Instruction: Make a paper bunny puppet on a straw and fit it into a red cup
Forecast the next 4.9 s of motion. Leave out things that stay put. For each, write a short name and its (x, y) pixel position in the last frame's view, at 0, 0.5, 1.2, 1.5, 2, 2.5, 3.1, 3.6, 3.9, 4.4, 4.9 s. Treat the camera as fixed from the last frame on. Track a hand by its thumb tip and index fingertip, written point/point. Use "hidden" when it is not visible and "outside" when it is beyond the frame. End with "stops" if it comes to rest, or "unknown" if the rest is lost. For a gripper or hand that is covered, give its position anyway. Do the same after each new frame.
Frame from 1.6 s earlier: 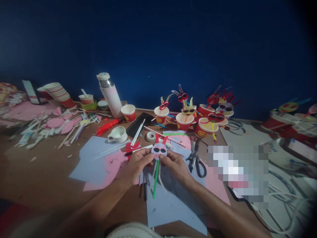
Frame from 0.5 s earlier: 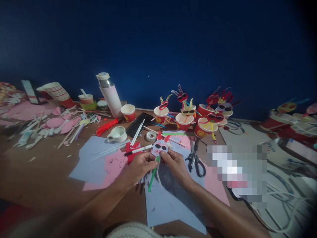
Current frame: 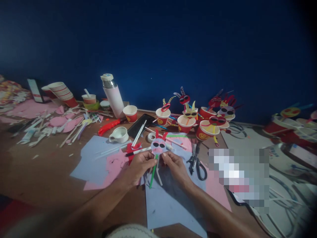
paper bunny puppet on a green straw: (158, 153) (160, 153) (153, 146) (157, 152) (160, 153) (161, 154) stops
small white mug: (119, 135) (119, 135) (119, 135) (119, 135) (119, 135) (119, 135) (119, 135) (121, 135) (120, 134) (111, 130) (115, 128)
left hand: (159, 160)/(156, 162) (159, 159)/(156, 164) (155, 154)/(154, 157) (158, 158)/(155, 162) (159, 161)/(157, 165) (158, 163)/(155, 167) (129, 144)/(130, 143) (121, 129)/(123, 129) (123, 137)/(118, 123) (114, 131)/(107, 119) (117, 128)/(112, 117)
right hand: (163, 153)/(161, 163) (160, 156)/(163, 163) (160, 156)/(160, 166) (159, 158)/(159, 160) (159, 157)/(162, 162) (160, 156)/(160, 160) (160, 156)/(163, 162) (159, 158)/(159, 164) stops

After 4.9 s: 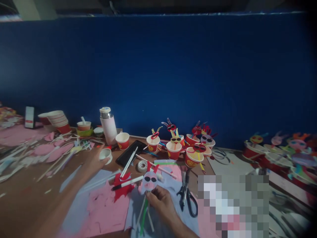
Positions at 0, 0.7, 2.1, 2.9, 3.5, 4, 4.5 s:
paper bunny puppet on a green straw: (149, 188) (146, 191) (171, 176) (164, 191) (161, 192) stops
empty red paper cup: (123, 141) (123, 141) hidden (135, 203) (134, 208) (133, 206) (138, 209)
left hand: (107, 156)/(104, 145) (120, 147)/(109, 134) unknown
right hand: (145, 192)/(147, 199) (144, 197)/(145, 203) (168, 180)/(171, 189) (164, 198)/(167, 204) (162, 197)/(165, 185) (168, 191)/(169, 180) (203, 180)/(203, 186)

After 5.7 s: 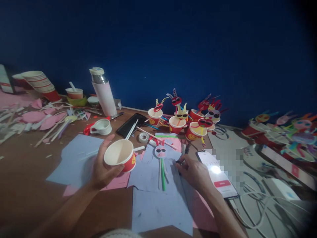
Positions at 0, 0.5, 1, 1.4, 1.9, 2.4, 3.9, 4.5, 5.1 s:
empty red paper cup: (120, 156) (115, 153) (137, 168) (139, 169) (139, 168) (138, 167) (141, 171) stops
black pen: (185, 153) (183, 153) (180, 151) (164, 154) (181, 149) (179, 155) (181, 156) (182, 152) (182, 152)
bunch of pale blue and white straws: (89, 155) (89, 155) (89, 155) (89, 155) (89, 155) (89, 155) (89, 155) (89, 155) (107, 148)
left hand: (124, 161)/(112, 136) (118, 158)/(107, 134) (141, 179)/(132, 147) (141, 178)/(135, 148) (141, 177)/(136, 148) (141, 178)/(136, 148) (141, 188)/(135, 149) (129, 176)/(135, 149) (106, 151)/(105, 150)
right hand: (178, 164)/(181, 163) (181, 164)/(181, 163) (183, 165)/(180, 163) (171, 172)/(167, 169) (181, 162)/(179, 159) (181, 158)/(182, 157) (185, 159)/(184, 158) (171, 168)/(169, 168) (170, 170)/(167, 171)

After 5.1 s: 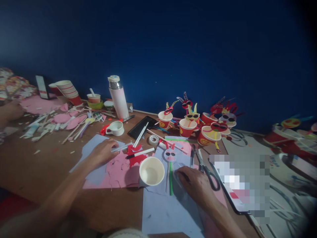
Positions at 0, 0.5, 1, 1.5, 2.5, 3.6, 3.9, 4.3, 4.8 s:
bunch of pale blue and white straws: (120, 148) (116, 137) (121, 140) (130, 132) (142, 121) (137, 117) (141, 117) (149, 117) (148, 116)
left hand: (119, 151)/(118, 150) (117, 142)/(115, 143) (127, 138)/(127, 138) unknown

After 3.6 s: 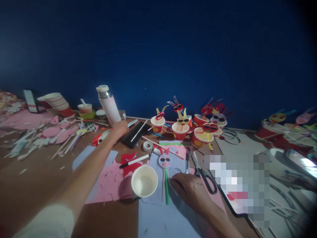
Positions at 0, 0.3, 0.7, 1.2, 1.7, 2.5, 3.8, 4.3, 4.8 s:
bunch of pale blue and white straws: (130, 124) (134, 124) (142, 123) (141, 123) (141, 133) hidden (135, 123) (135, 126) (132, 121)

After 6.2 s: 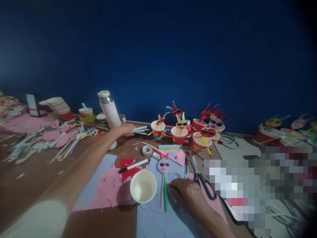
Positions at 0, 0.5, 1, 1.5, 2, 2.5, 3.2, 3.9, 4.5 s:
bunch of pale blue and white straws: (139, 130) (140, 135) (138, 129) (140, 120) (141, 124) stops
black smartphone: (140, 134) (140, 133) (140, 133) (141, 126) (139, 128) (136, 129) hidden hidden hidden
left hand: (135, 135)/(135, 133) (136, 137)/(136, 133) (133, 133)/(134, 129) (136, 125)/(136, 122) (141, 126)/(142, 122) unknown

